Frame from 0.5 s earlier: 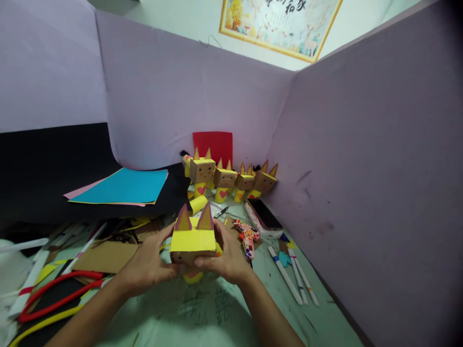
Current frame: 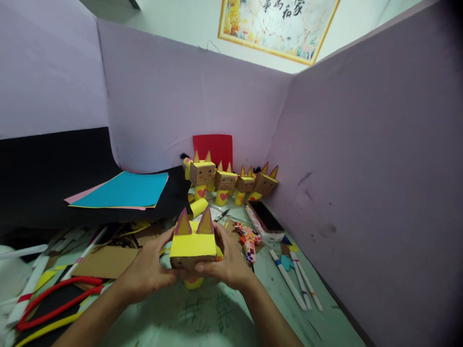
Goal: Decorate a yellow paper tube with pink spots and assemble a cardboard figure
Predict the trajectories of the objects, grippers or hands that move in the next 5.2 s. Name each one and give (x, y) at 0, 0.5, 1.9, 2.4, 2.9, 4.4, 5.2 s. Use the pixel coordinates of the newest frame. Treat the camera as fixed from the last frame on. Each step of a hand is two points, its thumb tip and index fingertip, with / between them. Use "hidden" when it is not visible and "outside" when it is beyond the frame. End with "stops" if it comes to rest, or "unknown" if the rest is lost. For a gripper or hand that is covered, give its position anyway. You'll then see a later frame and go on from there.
cardboard figure with pink-edged ears and yellow tube body: (193, 249) (194, 250) (194, 251) (196, 251) (197, 250) (185, 239) (184, 245)
left hand: (188, 268)/(191, 224) (187, 268)/(191, 226) (185, 270)/(194, 223) (189, 270)/(191, 219) (188, 270)/(192, 223) (175, 242)/(178, 220) (188, 241)/(185, 230)
right hand: (193, 271)/(199, 227) (194, 271)/(200, 226) (192, 173)/(215, 161) unknown

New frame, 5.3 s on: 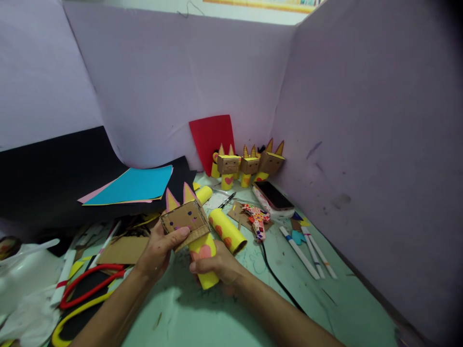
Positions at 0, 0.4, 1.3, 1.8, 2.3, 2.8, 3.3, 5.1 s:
cardboard figure with pink-edged ears and yellow tube body: (189, 229) (189, 229) (188, 232) (192, 236) stops
left hand: (191, 226)/(188, 215) (189, 227)/(187, 214) (187, 232)/(181, 205) (200, 242)/(184, 207) (200, 250)/(184, 209) (199, 250)/(184, 213) (196, 246)/(183, 213) (187, 249)/(177, 213)
right hand: (185, 269)/(194, 259) (185, 273)/(195, 260) (191, 267)/(187, 246) (186, 260)/(186, 233) (185, 261)/(188, 227) (181, 263)/(184, 236) (180, 264)/(183, 236) unknown

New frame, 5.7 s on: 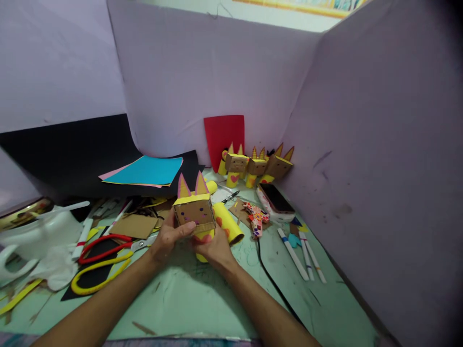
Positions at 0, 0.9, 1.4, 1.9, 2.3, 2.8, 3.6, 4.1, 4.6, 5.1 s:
cardboard figure with pink-edged ears and yellow tube body: (196, 217) (200, 219) (213, 206) (210, 200) (219, 203) (230, 209) (216, 224) (216, 225) (230, 216) (229, 218)
left hand: (194, 223)/(193, 206) (202, 226)/(197, 205) (195, 220)/(195, 195) (220, 244)/(216, 219) (212, 244)/(212, 220) (196, 242)/(206, 209) (204, 242)/(206, 232) (205, 244)/(206, 235) (208, 255)/(213, 215) (210, 256)/(222, 235)
right hand: (191, 243)/(193, 226) (191, 245)/(193, 233) (195, 233)/(199, 223) (200, 224)/(201, 211) (248, 197)/(238, 193) (247, 194)/(239, 189) (224, 212)/(227, 201) (224, 214)/(228, 202) (243, 200)/(238, 193) (248, 216)/(243, 199)

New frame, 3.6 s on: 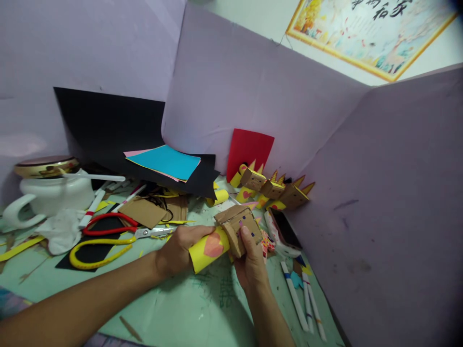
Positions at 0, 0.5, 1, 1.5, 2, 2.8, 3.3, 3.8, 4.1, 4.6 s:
cardboard figure with pink-edged ears and yellow tube body: (230, 237) (229, 238) (247, 233) (248, 235) (222, 226) (206, 206) (224, 213) (212, 216) (213, 221) (210, 228)
left hand: (216, 252)/(218, 242) (215, 255)/(218, 245) (219, 268)/(231, 227) (225, 271)/(235, 250) (214, 256)/(221, 236) (218, 242)/(214, 223) (216, 245)/(220, 213) (212, 223)/(209, 200) (215, 231)/(214, 212) (205, 245)/(211, 227)
right hand: (243, 227)/(244, 216) (242, 230)/(244, 217) (266, 222)/(257, 212) (269, 240)/(262, 220) (214, 234)/(237, 210) (218, 247)/(223, 223) (204, 245)/(219, 231) (195, 247)/(217, 222) (197, 247)/(210, 222) (202, 254)/(203, 229)

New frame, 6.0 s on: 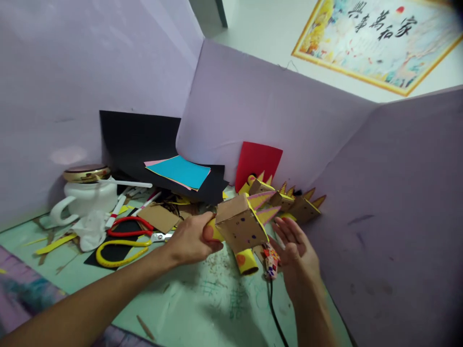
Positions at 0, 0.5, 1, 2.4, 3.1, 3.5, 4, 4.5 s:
cardboard figure with pink-edged ears and yellow tube body: (237, 224) (254, 240) (244, 243) (243, 255) (230, 238) (216, 222) (211, 214) (213, 219)
floral-patterned hot glue gun: (270, 259) (270, 259) (270, 259) (270, 259) (270, 259) (270, 259) (270, 259) (277, 249)
left hand: (221, 244)/(221, 229) (213, 213)/(218, 201) (233, 264)/(231, 207) (229, 289)/(238, 232) (219, 260)/(231, 220) (206, 238)/(218, 210) (209, 227)/(215, 205) (202, 237)/(219, 206)
right hand: (283, 237)/(285, 220) (269, 230)/(249, 220) (239, 238)/(210, 234) (235, 245)/(247, 224) (303, 235)/(292, 206) (283, 240)/(279, 241) (285, 260)/(287, 276) (279, 245)/(278, 255)

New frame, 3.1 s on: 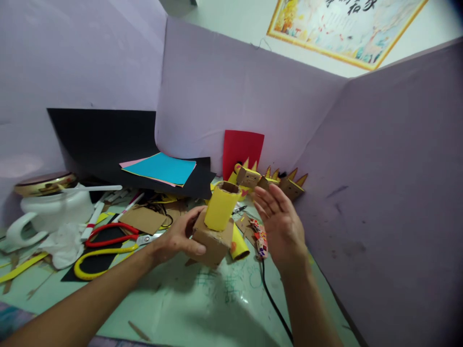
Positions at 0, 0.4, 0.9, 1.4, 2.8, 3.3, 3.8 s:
cardboard figure with pink-edged ears and yellow tube body: (216, 228) (200, 216) (194, 208) (197, 213) (199, 224) (200, 226) (197, 221)
floral-patterned hot glue gun: (260, 237) (260, 237) (260, 237) (267, 231) (243, 237) (243, 236) (251, 231)
left hand: (205, 252)/(216, 211) (190, 233)/(202, 203) (192, 222)/(198, 198) (186, 233)/(202, 199) (181, 242)/(211, 211) (180, 243)/(211, 213) (176, 234)/(207, 214)
right hand: (279, 215)/(271, 188) (268, 222)/(266, 223) (273, 240)/(276, 254) (266, 228)/(266, 237) (238, 254)/(239, 260) (239, 253)/(235, 249) (245, 249)/(256, 260)

